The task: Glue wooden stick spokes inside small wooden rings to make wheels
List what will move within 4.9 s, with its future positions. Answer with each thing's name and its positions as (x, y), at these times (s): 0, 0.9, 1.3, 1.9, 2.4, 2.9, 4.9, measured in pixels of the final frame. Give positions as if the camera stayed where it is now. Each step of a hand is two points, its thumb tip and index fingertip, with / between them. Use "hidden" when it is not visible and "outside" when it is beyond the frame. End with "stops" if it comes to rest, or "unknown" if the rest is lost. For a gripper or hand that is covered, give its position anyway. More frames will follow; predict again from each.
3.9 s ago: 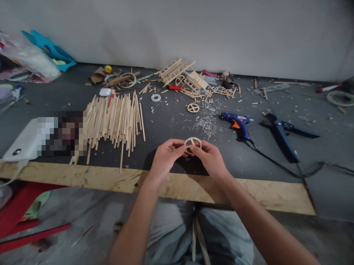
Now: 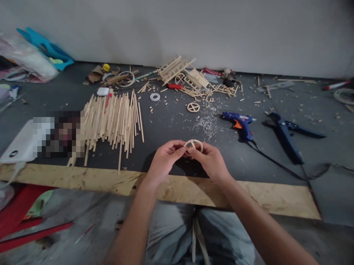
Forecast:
right hand: (190, 149)/(188, 150) (189, 151)/(188, 153) (189, 150)/(188, 153) (190, 149)/(188, 151) (189, 150)/(187, 150) (191, 149)/(190, 150) (240, 129)/(251, 123)

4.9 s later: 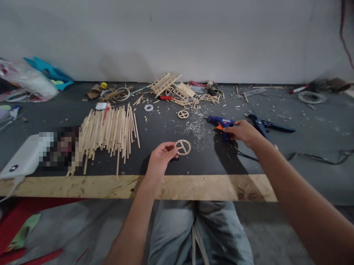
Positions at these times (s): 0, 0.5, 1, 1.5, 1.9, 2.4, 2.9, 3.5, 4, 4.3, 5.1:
blue hot glue gun: (223, 125) (233, 121) (209, 151) (208, 152) (209, 152) (208, 152) (214, 149) (203, 140) (202, 140) (202, 141) (205, 138)
right hand: (223, 129)/(231, 124) (222, 131)/(222, 129) (200, 158)/(204, 166) (200, 159)/(204, 166) (200, 159)/(204, 166) (200, 160)/(205, 168) (206, 157)/(204, 160) (192, 149)/(194, 148) (191, 150)/(194, 149) (191, 151)/(193, 151) (193, 149)/(195, 148)

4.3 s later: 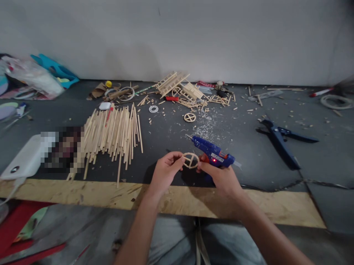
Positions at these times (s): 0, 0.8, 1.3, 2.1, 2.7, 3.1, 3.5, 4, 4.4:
small wooden spoked wheel: (191, 160) (193, 157) (188, 154) (187, 155) (187, 155) (187, 155) (188, 155) (180, 145) (181, 146)
blue hot glue gun: (214, 153) (218, 151) (223, 163) (218, 165) (217, 166) (217, 167) (227, 162) (239, 154) (223, 165)
left hand: (186, 158)/(186, 159) (187, 159)/(186, 157) (183, 157)/(182, 155) (184, 158)/(182, 156) (184, 158)/(182, 157) (183, 157)/(181, 156) (181, 156)/(181, 155) (179, 154)/(178, 153) (179, 154)/(179, 153)
right hand: (200, 163)/(202, 161) (202, 160)/(205, 158) (207, 167)/(208, 172) (205, 170)/(209, 184) (204, 172)/(210, 184) (204, 174)/(209, 184) (212, 167)/(213, 173) (225, 158)/(225, 163) (209, 169)/(212, 178)

